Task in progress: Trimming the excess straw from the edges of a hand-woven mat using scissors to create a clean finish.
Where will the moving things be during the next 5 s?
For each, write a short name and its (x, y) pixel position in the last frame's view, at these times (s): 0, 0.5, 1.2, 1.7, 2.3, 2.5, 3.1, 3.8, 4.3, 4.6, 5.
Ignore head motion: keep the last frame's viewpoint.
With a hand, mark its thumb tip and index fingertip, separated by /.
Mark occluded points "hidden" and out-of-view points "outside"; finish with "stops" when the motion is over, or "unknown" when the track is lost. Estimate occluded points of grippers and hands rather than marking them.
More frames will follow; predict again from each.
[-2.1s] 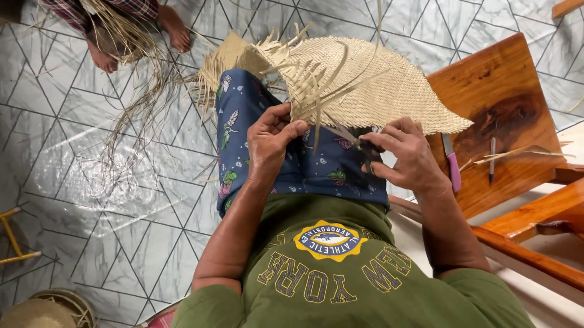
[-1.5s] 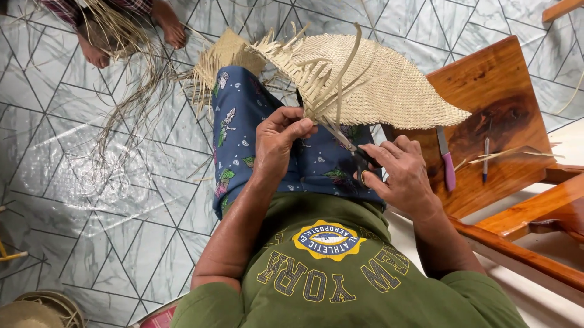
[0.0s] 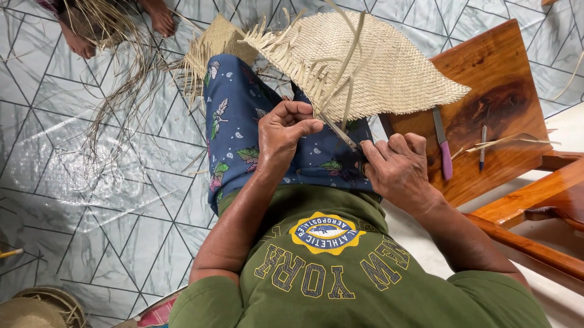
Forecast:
woven straw mat: (360, 64) (361, 63) (360, 65) (360, 63) (356, 65) (355, 66) (355, 60) (344, 72) (333, 84) (333, 103) (327, 109)
black-handled scissors: (354, 148) (354, 140) (351, 137) (353, 140) (352, 137) (350, 138) (361, 127) (336, 97) (362, 92) (297, 143) (293, 153)
left hand: (322, 125)/(310, 109) (314, 123)/(309, 119) (318, 122)/(313, 119) (313, 122)/(308, 122) (318, 122)/(312, 121) (319, 121)/(313, 122) (319, 129)/(306, 117) (297, 141)/(288, 132) (300, 170)/(296, 155) (227, 168)/(225, 149) (226, 163)/(222, 144)
right hand: (367, 158)/(363, 141) (366, 156)/(367, 138) (365, 149)/(365, 132) (365, 153)/(364, 137) (363, 150)/(365, 132) (361, 149)/(365, 131) (366, 152)/(367, 130) (329, 122)/(328, 108) (349, 120)/(349, 103) (307, 162)/(302, 142) (298, 168)/(296, 151)

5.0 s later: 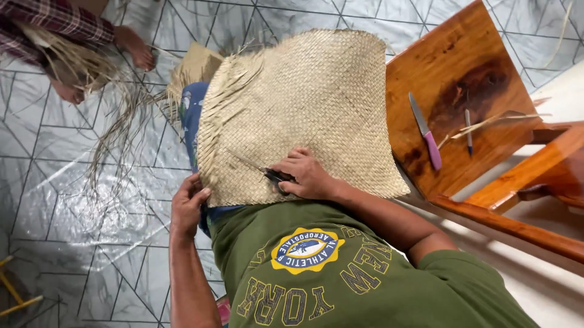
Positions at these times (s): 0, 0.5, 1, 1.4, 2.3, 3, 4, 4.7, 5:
woven straw mat: (297, 118) (286, 119) (285, 97) (306, 82) (301, 79) (298, 78) (302, 77) stops
black-handled scissors: (267, 171) (259, 175) (285, 168) (320, 159) (312, 153) (309, 148) (310, 149) (320, 141) (313, 150)
left hand: (208, 190)/(201, 172) (194, 192)/(191, 177) (237, 159)/(230, 148) (269, 143)/(263, 133) (271, 139)/(264, 125) (268, 138)/(260, 124) (269, 138)/(262, 133) (268, 140)/(261, 134) (273, 141)/(270, 138)
right hand: (275, 186)/(271, 169) (268, 188)/(261, 171) (292, 189)/(285, 164) (336, 178)/(323, 154) (327, 163)/(316, 146) (323, 160)/(313, 139) (327, 154)/(317, 140) (336, 152)/(327, 137) (328, 163)/(321, 143)

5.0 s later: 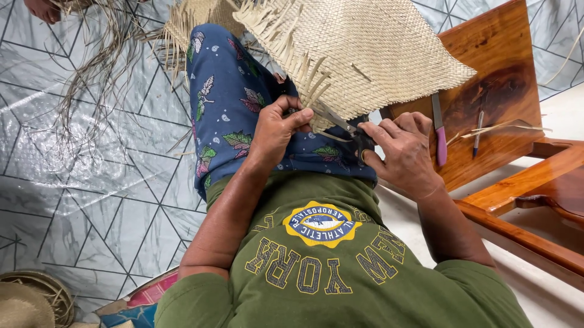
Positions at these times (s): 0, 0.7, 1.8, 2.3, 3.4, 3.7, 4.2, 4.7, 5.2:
woven straw mat: (358, 47) (355, 50) (351, 52) (346, 47) (346, 47) (344, 48) (343, 53) (343, 48) (348, 55)
black-handled scissors: (352, 130) (354, 130) (356, 127) (346, 128) (352, 126) (334, 132) (329, 126) (332, 123) (345, 122)
left hand: (308, 113)/(304, 109) (313, 110)/(307, 107) (305, 117)/(298, 113) (300, 108)/(296, 112) (308, 111)/(303, 115) (292, 106)/(286, 104) (292, 119)/(282, 110) (293, 108)/(290, 112) (312, 109)/(307, 110)
right hand: (363, 147)/(364, 125) (367, 142)/(368, 125) (368, 147)/(367, 125) (357, 147)/(354, 120) (364, 144)/(363, 122) (348, 149)/(346, 128) (338, 143)/(339, 121) (343, 139)/(342, 114) (355, 136)/(356, 112)

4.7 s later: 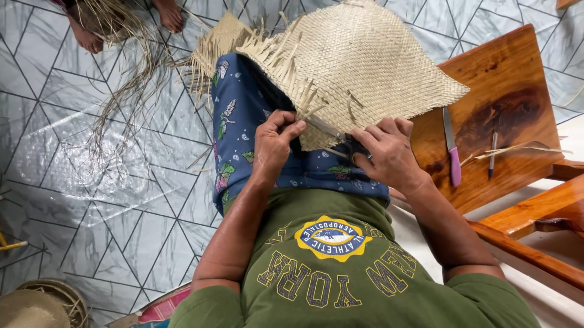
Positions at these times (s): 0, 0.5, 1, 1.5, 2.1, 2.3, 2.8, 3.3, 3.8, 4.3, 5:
black-handled scissors: (341, 137) (354, 136) (352, 131) (344, 137) (352, 139) (356, 139) (359, 138) (357, 137) (348, 141) stops
left hand: (304, 123)/(302, 126) (322, 123)/(317, 124) (326, 119)/(322, 121) (306, 126)/(300, 123) (311, 124)/(309, 125) (314, 123)/(313, 123) (323, 125)/(320, 125) (324, 121)/(322, 126) (309, 120)/(307, 124) (311, 124)/(308, 131) (315, 123)/(313, 130)
right hand: (352, 152)/(350, 129) (363, 149)/(363, 126) (361, 141)/(361, 125) (345, 158)/(349, 133) (359, 156)/(358, 134) (365, 154)/(360, 129) (370, 149)/(367, 129) (370, 146)/(368, 129) (358, 149)/(352, 132) stops

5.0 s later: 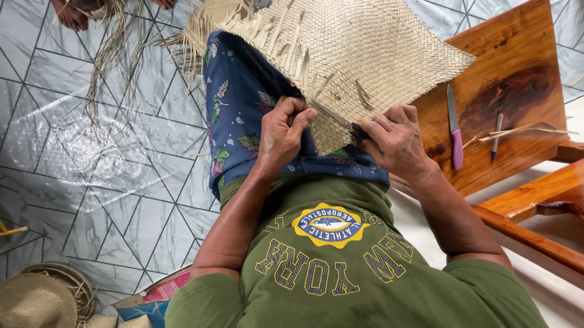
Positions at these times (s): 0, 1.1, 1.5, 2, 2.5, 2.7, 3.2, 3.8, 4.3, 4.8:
black-handled scissors: (349, 127) (347, 124) (334, 126) (341, 123) stops
left hand: (314, 108)/(312, 116) (311, 113)/(304, 115) (298, 116)/(291, 116) (306, 115)/(300, 116) (311, 112)/(303, 114) (309, 112)/(302, 114) (316, 119)/(309, 118) (315, 112)/(309, 114) stops
right hand: (361, 136)/(356, 119) (359, 131)/(356, 118) (345, 138)/(344, 122) (350, 136)/(349, 116) (352, 134)/(350, 115) (353, 132)/(350, 114) (348, 135)/(348, 115) (352, 131)/(351, 111) (352, 127)/(352, 109) (350, 127)/(351, 111)

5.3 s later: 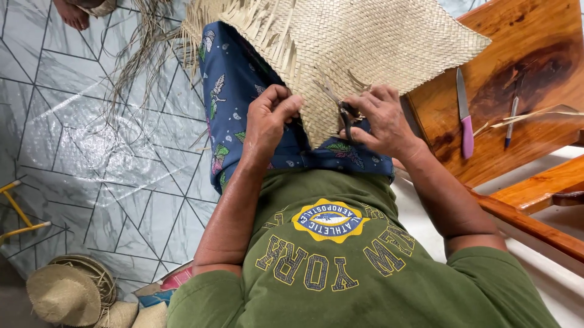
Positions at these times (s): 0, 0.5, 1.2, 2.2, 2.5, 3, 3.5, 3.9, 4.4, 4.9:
black-handled scissors: (340, 105) (336, 110) (334, 109) (344, 99) (336, 106) (331, 104) (338, 100) (341, 96) (354, 93) (334, 106)
left hand: (300, 99)/(296, 103) (302, 100)/(296, 102) (307, 100)/(303, 100) (298, 97)/(292, 98) (297, 100)/(291, 99) (307, 102)/(301, 100) (300, 102)/(295, 100) (285, 97)/(279, 94) (295, 100)/(290, 95) (306, 105)/(299, 98)
right hand: (342, 132)/(343, 98) (341, 130)/(343, 102) (342, 124)/(343, 100) (348, 121)/(350, 93) (343, 124)/(340, 97) (338, 116)/(337, 91) (340, 125)/(341, 103) (340, 124)/(340, 101) (356, 116)/(357, 85) (345, 119)/(340, 94)

